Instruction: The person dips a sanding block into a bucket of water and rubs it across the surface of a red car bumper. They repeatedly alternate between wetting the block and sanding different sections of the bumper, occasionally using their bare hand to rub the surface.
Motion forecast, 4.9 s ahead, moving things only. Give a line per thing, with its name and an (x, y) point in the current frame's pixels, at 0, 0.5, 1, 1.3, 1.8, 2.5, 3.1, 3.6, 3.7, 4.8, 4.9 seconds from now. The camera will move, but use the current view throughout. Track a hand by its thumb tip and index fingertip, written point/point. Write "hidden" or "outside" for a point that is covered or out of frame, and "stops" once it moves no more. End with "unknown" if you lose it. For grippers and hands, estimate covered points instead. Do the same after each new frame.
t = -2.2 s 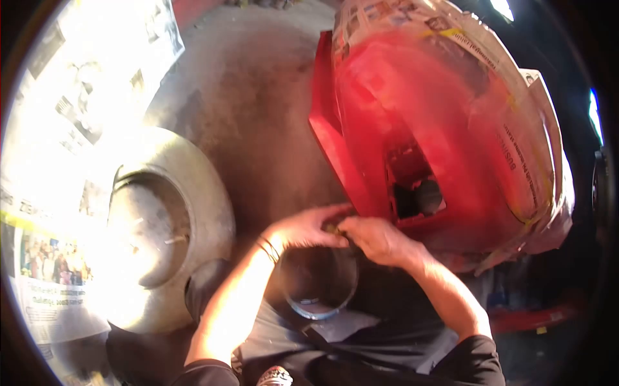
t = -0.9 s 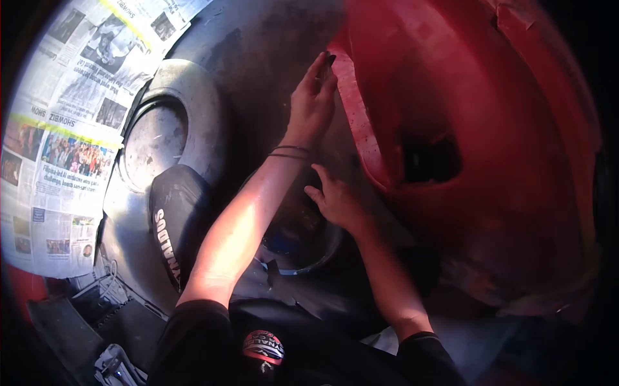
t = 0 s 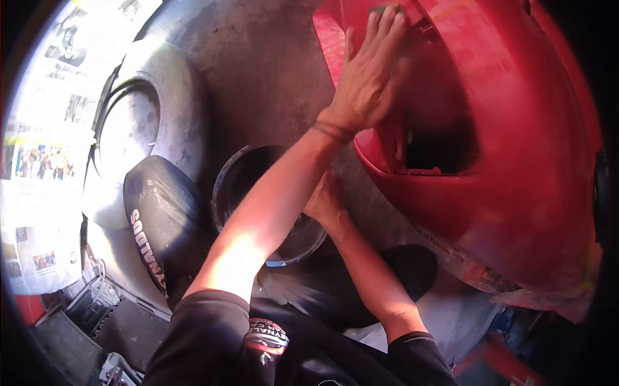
dark grey sanding block: (386, 19) (383, 93) (376, 81) (372, 73) (365, 62) (365, 55) (390, 8) (355, 16) (355, 47) outside outside
left hand: (405, 70)/(399, 23) (397, 110)/(384, 65) (355, 79)/(352, 59) (355, 82)/(346, 61) (380, 83)/(376, 40) (386, 82)/(391, 41) (410, 63)/(407, 16) (375, 29)/(356, 2) (376, 52)/(357, 23) outside outside

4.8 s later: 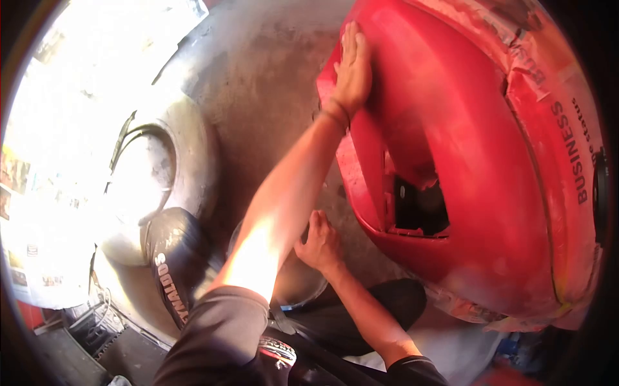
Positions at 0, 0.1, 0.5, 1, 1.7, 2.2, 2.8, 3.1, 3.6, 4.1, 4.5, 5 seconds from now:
dark grey sanding block: (356, 46) (377, 60) (408, 52) (448, 106) (480, 83) (459, 67) (389, 37) (361, 73) (345, 100) (350, 116) (362, 113) (371, 168)
left hand: (370, 47)/(358, 26) (383, 61)/(371, 36) (416, 68)/(395, 33) (462, 125)/(439, 68) (489, 131)/(475, 72) (476, 123)/(463, 61) (414, 38)/(389, 12) (381, 85)/(361, 58) (362, 109)/(350, 79) (366, 128)/(350, 97) (376, 125)/(357, 95) (383, 183)/(368, 145)

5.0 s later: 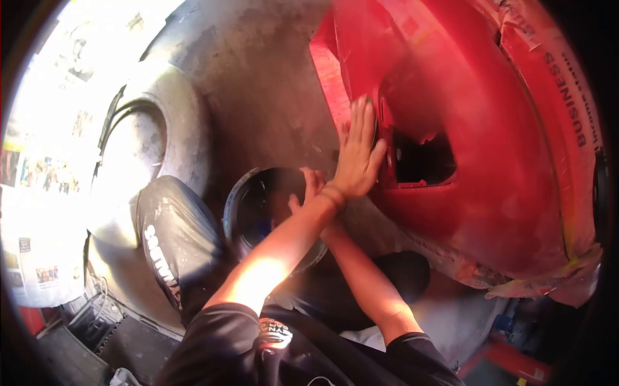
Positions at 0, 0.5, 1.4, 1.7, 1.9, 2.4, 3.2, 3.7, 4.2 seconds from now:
dark grey sanding block: (369, 121) (363, 95) (370, 41) (372, 22) (383, 42) (347, 71) (290, 103) (316, 197) (281, 224)
left hand: (383, 135)/(365, 98) (377, 117)/(373, 78) unknown
right hand: (292, 196)/(304, 168) (295, 197)/(307, 172) (294, 205)/(304, 185) (291, 201)/(303, 172) (291, 200)/(302, 172) (304, 189)/(318, 171) (291, 179)/(302, 161) (328, 189)/(332, 176) (288, 227)/(286, 220)

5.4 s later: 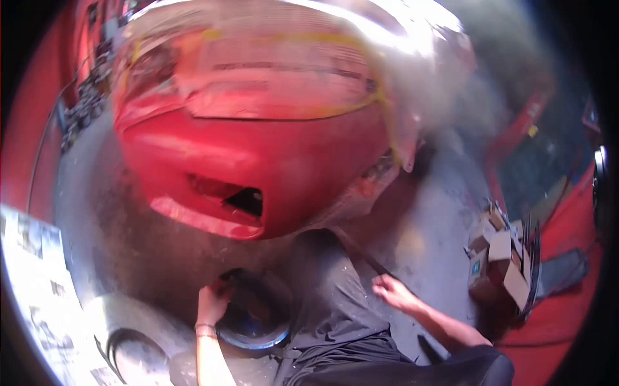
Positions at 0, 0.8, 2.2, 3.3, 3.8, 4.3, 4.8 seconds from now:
left hand: (232, 288)/(227, 286) (220, 289)/(216, 282) (217, 284)/(216, 275) (218, 290)/(215, 286) (215, 287)/(210, 281) (215, 288)/(211, 281) (245, 297)/(239, 287)
right hand: (374, 292)/(374, 289) (399, 321)/(393, 318) (334, 363)/(338, 354) outside outside (422, 348)/(421, 361) (418, 316)/(417, 315)

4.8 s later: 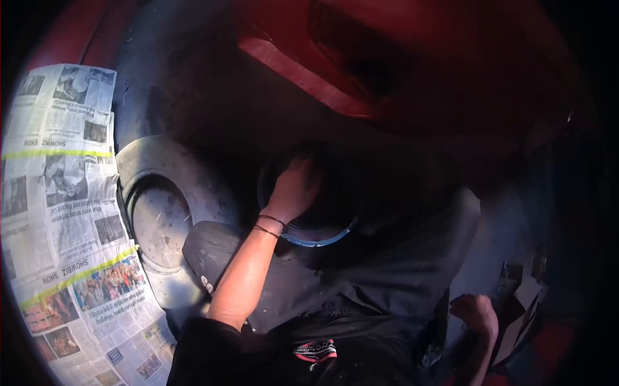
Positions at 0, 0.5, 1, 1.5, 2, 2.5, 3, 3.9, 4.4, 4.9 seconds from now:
dark grey sanding block: hidden hidden (268, 147) (279, 31) (289, 41) (279, 61) (276, 24) (288, 121) (291, 65) (310, 52)
left hand: (316, 178)/(313, 163) (320, 195)/(321, 186) (278, 141)/(276, 132) (291, 31)/(270, 16) (313, 34)/(292, 10) (289, 64)/(268, 52) (288, 24)/(268, 12) (270, 114)/(265, 99) (306, 76)/(272, 62) (331, 60)/(301, 44)
right hand: (462, 304)/(461, 300) (376, 214)/(373, 200) (351, 183)/(342, 179) (336, 205)/(327, 193) (341, 201)/(329, 191) (338, 201)/(329, 186) (335, 195)/(328, 192) (305, 118)/(299, 118) (377, 148)/(371, 137) (424, 173)/(417, 164)

